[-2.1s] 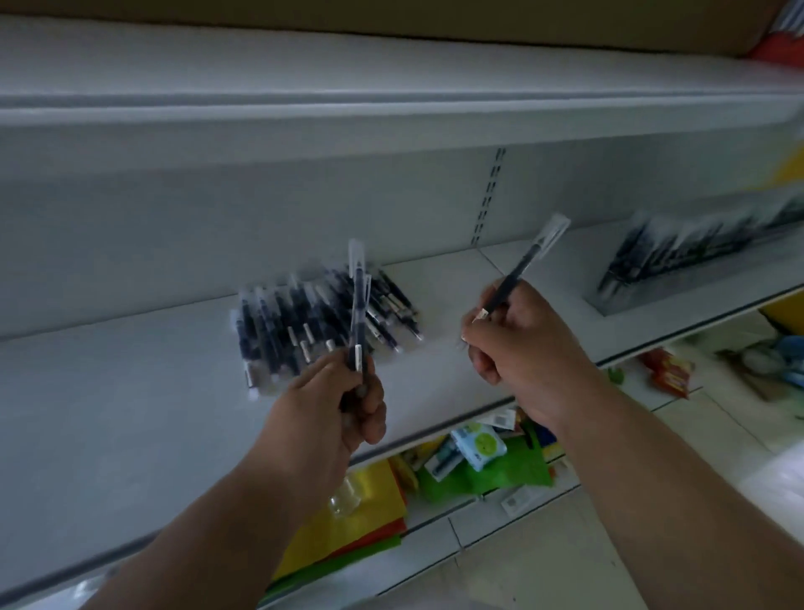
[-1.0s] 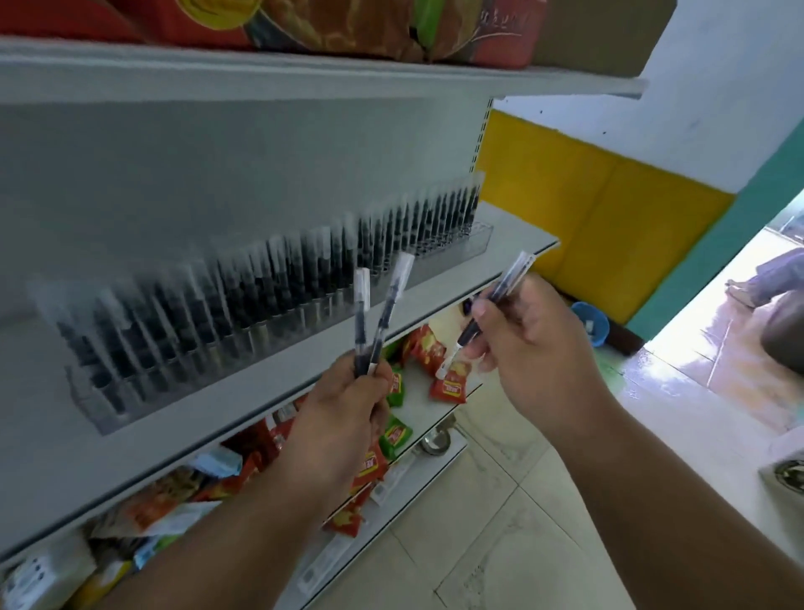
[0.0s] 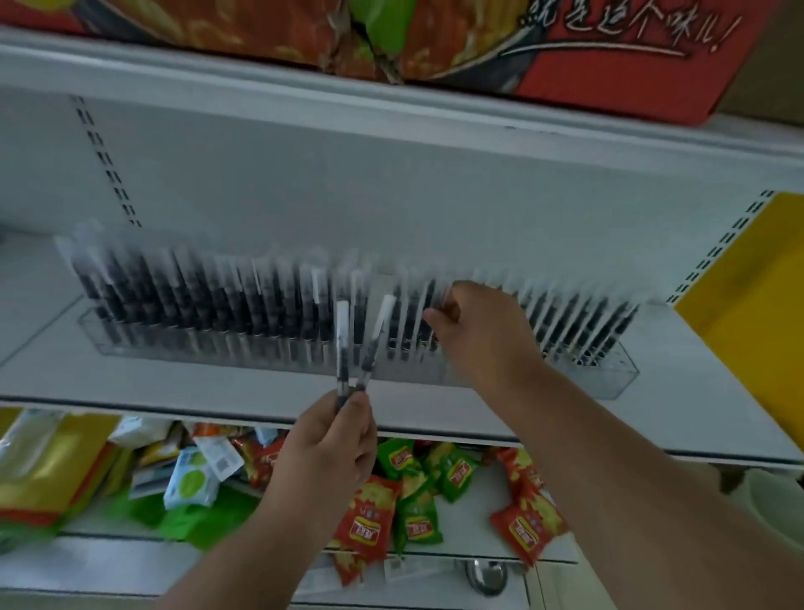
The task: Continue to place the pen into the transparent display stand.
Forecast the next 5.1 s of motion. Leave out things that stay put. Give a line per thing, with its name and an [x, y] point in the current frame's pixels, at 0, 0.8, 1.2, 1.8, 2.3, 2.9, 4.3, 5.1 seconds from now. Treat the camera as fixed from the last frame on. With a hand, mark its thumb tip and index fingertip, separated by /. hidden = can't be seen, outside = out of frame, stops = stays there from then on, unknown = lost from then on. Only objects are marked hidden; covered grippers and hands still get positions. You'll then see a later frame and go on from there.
black pen with clear cap: [374, 343] [477, 278] [443, 321] hidden hidden hidden hidden hidden
black pen with clear cap: [343, 356] [363, 345] [356, 341] [462, 319] [472, 320] hidden hidden hidden
left hand: [360, 395]/[352, 429] [370, 382]/[363, 421] [365, 382]/[361, 416] [428, 369]/[423, 397] [427, 393]/[420, 355] [424, 392]/[418, 353] outside outside
right hand: [425, 307]/[446, 325] [503, 250]/[503, 265] [442, 299]/[451, 306] [491, 279]/[477, 296] [469, 293]/[468, 298] [458, 332]/[477, 309] outside outside

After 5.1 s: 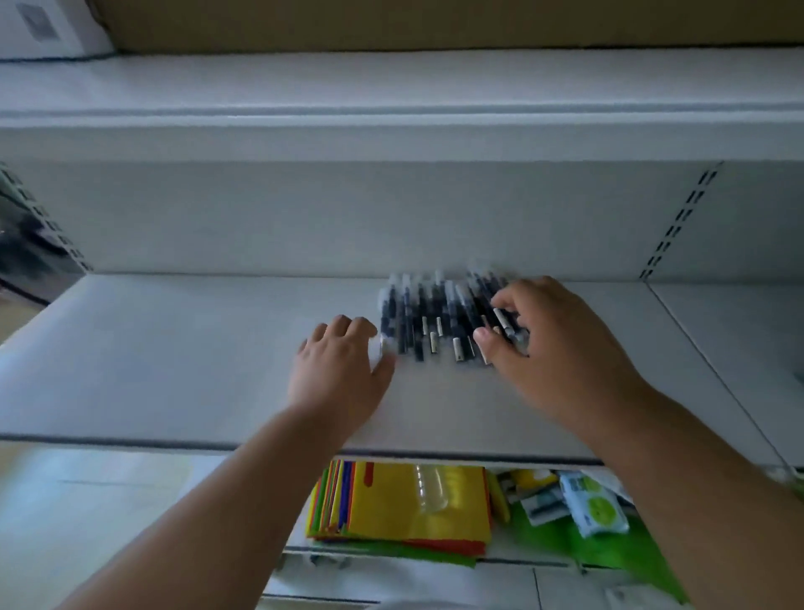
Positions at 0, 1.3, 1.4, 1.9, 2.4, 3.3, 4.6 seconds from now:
black pen with clear cap: hidden hidden hidden [472, 333] [529, 309] outside outside
black pen with clear cap: hidden [396, 299] [399, 298] [390, 322] [416, 327] outside outside
black pen with clear cap: hidden [388, 281] [389, 282] [375, 303] [403, 310] outside outside
left hand: [390, 347]/[373, 329] [383, 327]/[368, 355] [387, 336]/[372, 368] [371, 366]/[357, 394] [400, 367]/[390, 399] outside outside
right hand: [479, 330]/[491, 304] [464, 336]/[483, 328] [456, 341]/[479, 333] [473, 336]/[487, 344] [501, 338]/[514, 321] outside outside

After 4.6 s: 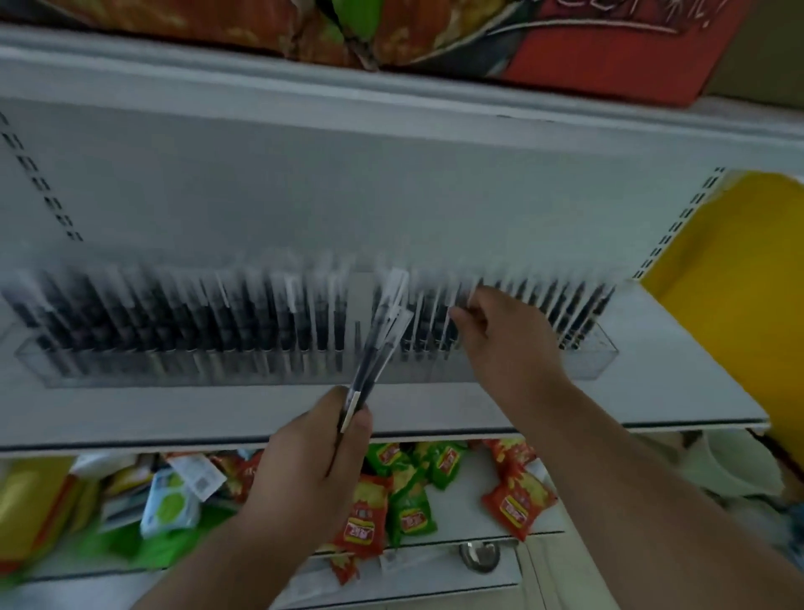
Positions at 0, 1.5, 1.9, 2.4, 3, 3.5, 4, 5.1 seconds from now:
black pen with clear cap: [372, 348] [472, 339] [551, 273] [498, 313] [502, 322] hidden hidden hidden
left hand: [366, 407]/[361, 436] [464, 397]/[451, 422] [438, 380]/[431, 350] [428, 384]/[425, 348] [427, 390]/[425, 348] [352, 407]/[343, 375] outside outside
right hand: [453, 306]/[473, 329] [470, 306]/[468, 327] [554, 259]/[545, 262] [488, 296]/[505, 313] [487, 315]/[507, 332] [419, 335]/[427, 298] outside outside

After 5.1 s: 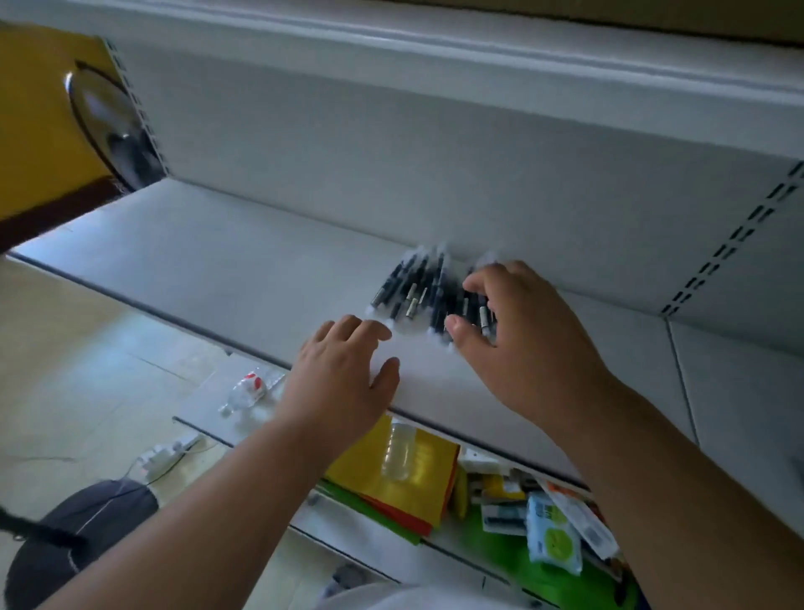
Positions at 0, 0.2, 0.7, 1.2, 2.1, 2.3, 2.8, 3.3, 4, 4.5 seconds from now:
black pen with clear cap: hidden hidden hidden hidden [535, 284] [726, 396] hidden hidden outside outside
black pen with clear cap: hidden hidden hidden [372, 255] [403, 279] [486, 321] outside outside outside outside
black pen with clear cap: hidden hidden [381, 270] [371, 243] [403, 266] [490, 305] outside outside outside outside
left hand: [395, 358]/[390, 335] [378, 304]/[372, 290] [363, 286]/[351, 285] [359, 275]/[334, 301] [382, 304]/[390, 312] [462, 346]/[479, 353] outside outside outside outside
right hand: [450, 318]/[464, 286] [426, 287]/[446, 265] [450, 274]/[472, 263] [429, 301]/[449, 296] [495, 329]/[500, 322] [631, 425]/[643, 409] unknown

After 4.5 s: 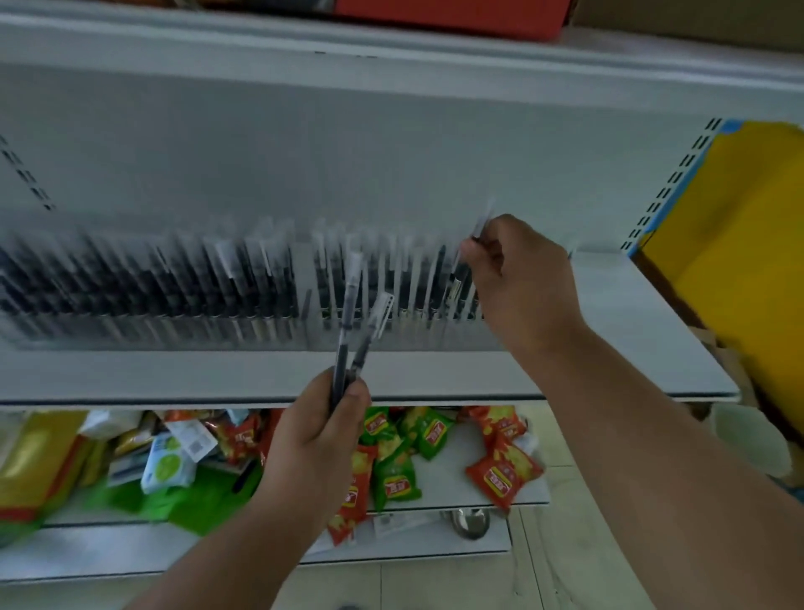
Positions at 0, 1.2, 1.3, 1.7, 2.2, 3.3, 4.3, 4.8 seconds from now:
black pen with clear cap: [366, 346] [508, 241] [491, 255] hidden hidden hidden hidden hidden
black pen with clear cap: [345, 327] [388, 289] [386, 286] [382, 288] [503, 281] hidden hidden hidden
left hand: [358, 387]/[360, 410] [389, 345]/[395, 377] [387, 343]/[398, 374] [386, 340]/[394, 374] [461, 348]/[451, 368] [417, 363]/[410, 320] outside outside
right hand: [466, 239]/[480, 254] [537, 215]/[538, 233] [512, 226]/[520, 239] [476, 274]/[498, 288] [531, 232]/[523, 255] [483, 307]/[497, 300] outside outside

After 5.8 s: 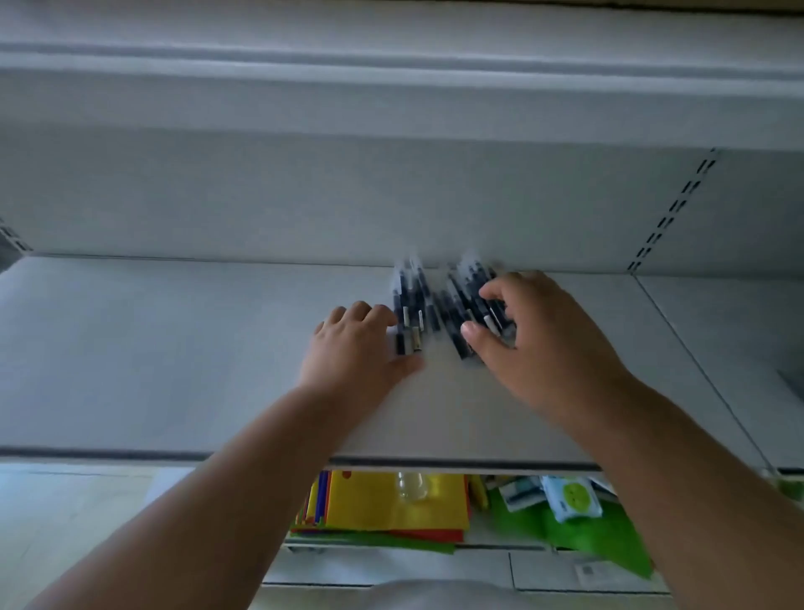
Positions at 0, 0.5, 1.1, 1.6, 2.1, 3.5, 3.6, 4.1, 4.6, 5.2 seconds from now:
black pen with clear cap: hidden hidden hidden [405, 304] [431, 275] outside outside outside outside hidden
black pen with clear cap: hidden hidden [387, 293] [376, 272] [352, 268] outside outside outside outside outside
black pen with clear cap: hidden hidden [378, 301] [332, 337] [340, 353] outside outside outside outside outside
left hand: [422, 351]/[396, 313] [398, 318]/[376, 308] [377, 309]/[362, 319] [342, 327]/[364, 316] [356, 334]/[363, 340] outside outside outside outside outside
right hand: [466, 324]/[480, 290] [450, 314]/[466, 287] [452, 315]/[470, 289] [385, 324]/[409, 332] [435, 305]/[443, 318] outside outside outside outside outside

